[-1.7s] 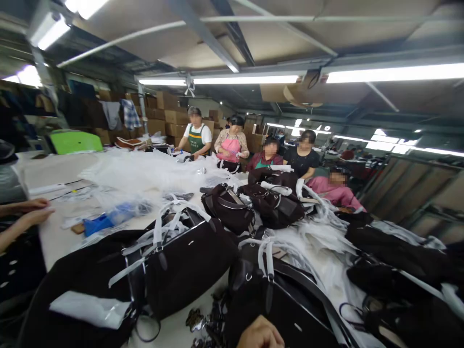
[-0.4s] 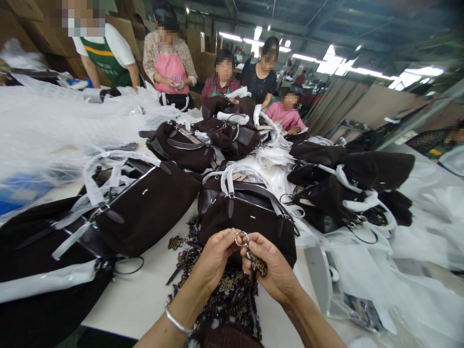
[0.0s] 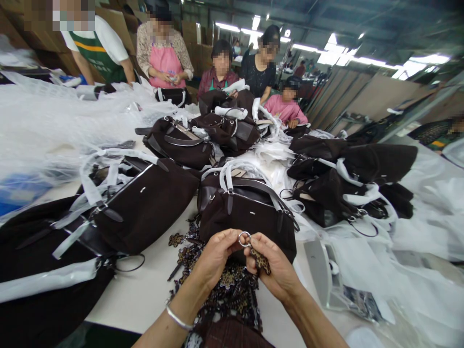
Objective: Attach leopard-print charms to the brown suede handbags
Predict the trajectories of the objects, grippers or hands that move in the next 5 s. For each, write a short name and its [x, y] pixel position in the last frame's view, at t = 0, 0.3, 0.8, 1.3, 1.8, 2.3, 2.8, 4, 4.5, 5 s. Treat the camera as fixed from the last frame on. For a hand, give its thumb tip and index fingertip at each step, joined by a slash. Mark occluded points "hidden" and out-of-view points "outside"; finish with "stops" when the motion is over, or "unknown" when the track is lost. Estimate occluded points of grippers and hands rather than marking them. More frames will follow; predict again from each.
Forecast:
leopard-print charm with metal ring: [260, 260] [261, 264] [254, 263] [257, 266] [281, 275] [298, 254] [290, 229] [283, 220] [282, 220] [284, 225]
left hand: [240, 232]/[246, 240] [244, 235]/[248, 239] [249, 236]/[250, 248] [254, 243]/[252, 252] [284, 250]/[285, 256] [297, 233]/[299, 238] [281, 209]/[282, 209] [275, 212]/[274, 213] stops
right hand: [252, 239]/[251, 244] [253, 242]/[250, 245] [259, 246]/[258, 250] [263, 249]/[262, 254] [286, 259]/[270, 260] [302, 237]/[293, 239] [293, 215]/[288, 221] [284, 211]/[284, 215] [284, 209]/[282, 214] [280, 211]/[281, 218]

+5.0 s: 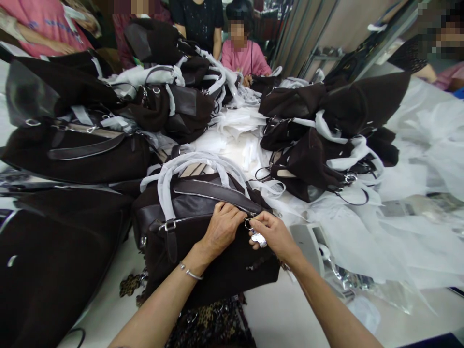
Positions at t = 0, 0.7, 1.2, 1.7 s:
leopard-print charm with metal ring: [257, 238] [251, 252] [260, 272] [264, 269]
left hand: [243, 220]/[246, 219] [248, 244]/[251, 238] [253, 253]/[254, 246] [257, 255]/[257, 245]
right hand: [249, 220]/[254, 225] [256, 245]/[251, 235] [266, 258]/[259, 247] [269, 265]/[264, 259]

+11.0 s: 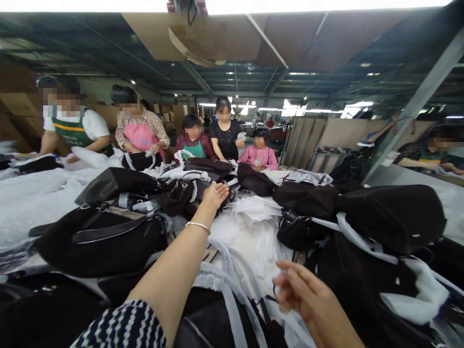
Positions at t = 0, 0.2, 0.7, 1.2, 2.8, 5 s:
small clear plastic bag: hidden hidden [281, 194] [274, 212] hidden outside
left hand: [214, 182]/[222, 184] [219, 194]/[227, 195] [225, 189]/[231, 194] [240, 211]/[241, 212] unknown
right hand: [281, 251]/[273, 246] [256, 209]/[251, 207] [263, 240]/[262, 239] [263, 226]/[272, 227] unknown

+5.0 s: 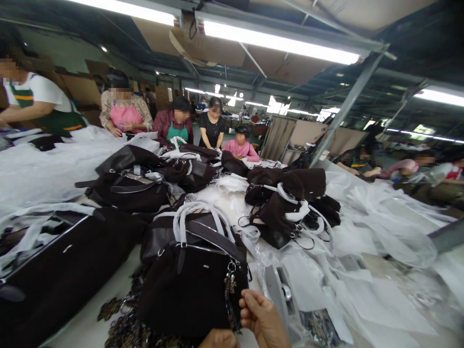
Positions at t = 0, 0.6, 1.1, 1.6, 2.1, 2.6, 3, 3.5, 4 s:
leopard-print charm with metal ring: [231, 282] [231, 287] [231, 287] [219, 302] [222, 300] [223, 301] [217, 306] [219, 305] [222, 307]
brown suede handbag: [194, 276] [194, 276] [194, 276] [189, 283] [193, 283] [197, 270] stops
right hand: [247, 294]/[243, 295] [247, 283]/[245, 288] [245, 269]/[244, 274] [233, 279]/[229, 288] [235, 281]/[233, 288] [234, 281]/[233, 290] [231, 281]/[230, 290] stops

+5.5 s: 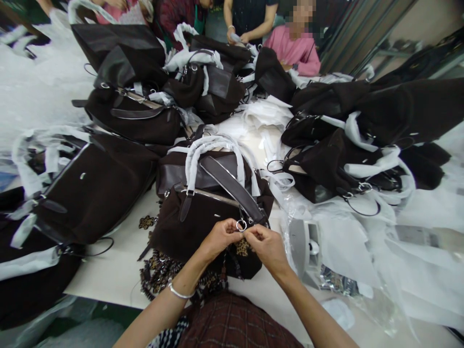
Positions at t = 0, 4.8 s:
left hand: [247, 235]/[241, 232] [246, 233]/[251, 230]
right hand: [248, 233]/[247, 240] [252, 232]/[252, 231]

